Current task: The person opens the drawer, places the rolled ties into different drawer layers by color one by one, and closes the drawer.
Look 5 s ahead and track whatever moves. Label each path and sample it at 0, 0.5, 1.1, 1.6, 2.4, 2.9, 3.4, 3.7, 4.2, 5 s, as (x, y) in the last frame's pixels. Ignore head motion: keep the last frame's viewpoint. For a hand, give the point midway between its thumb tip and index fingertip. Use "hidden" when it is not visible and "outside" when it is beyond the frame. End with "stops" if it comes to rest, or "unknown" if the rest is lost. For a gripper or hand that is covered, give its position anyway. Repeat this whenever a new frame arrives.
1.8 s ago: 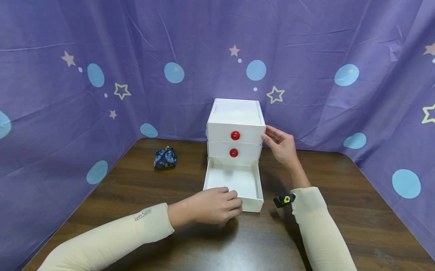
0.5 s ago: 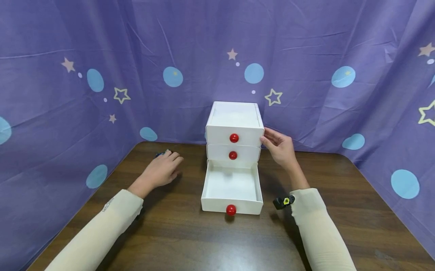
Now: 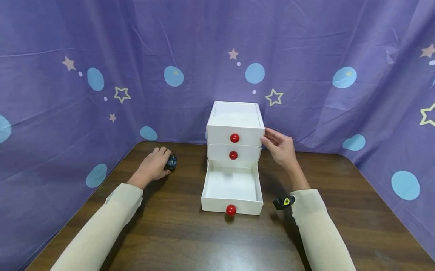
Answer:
rolled blue patterned tie: (169, 161) (169, 159) (170, 155) (174, 151) (195, 154) (210, 157) (224, 165) (230, 170) (234, 175) (233, 179)
left hand: (166, 162) (164, 160) (164, 155) (169, 151) (189, 155) (203, 158) (216, 166) (222, 171) (227, 176) (228, 181)

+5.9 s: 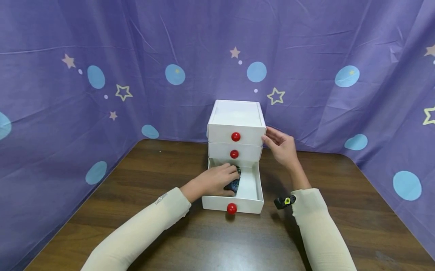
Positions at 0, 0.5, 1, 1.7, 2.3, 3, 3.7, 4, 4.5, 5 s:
left hand: (232, 187) (235, 184) (238, 190) (241, 206) (234, 216) (232, 216) (232, 213) (232, 212) (231, 209) (230, 206)

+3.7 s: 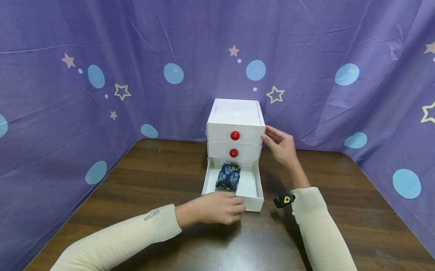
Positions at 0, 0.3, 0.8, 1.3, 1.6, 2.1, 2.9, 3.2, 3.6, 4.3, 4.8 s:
white drawer with red knob: (233, 190) (233, 190) (233, 188) (232, 186) (232, 185) (232, 183) (233, 181) (232, 180) (232, 179) stops
left hand: (232, 212) (231, 211) (230, 209) (229, 205) (229, 203) (230, 201) (230, 197) (229, 196) (230, 194) (230, 192) (231, 189)

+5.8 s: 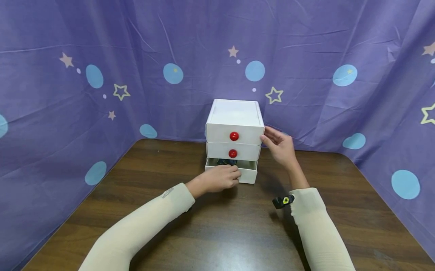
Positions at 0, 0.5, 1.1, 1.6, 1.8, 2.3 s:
left hand: (229, 181) (229, 177) (230, 174) stops

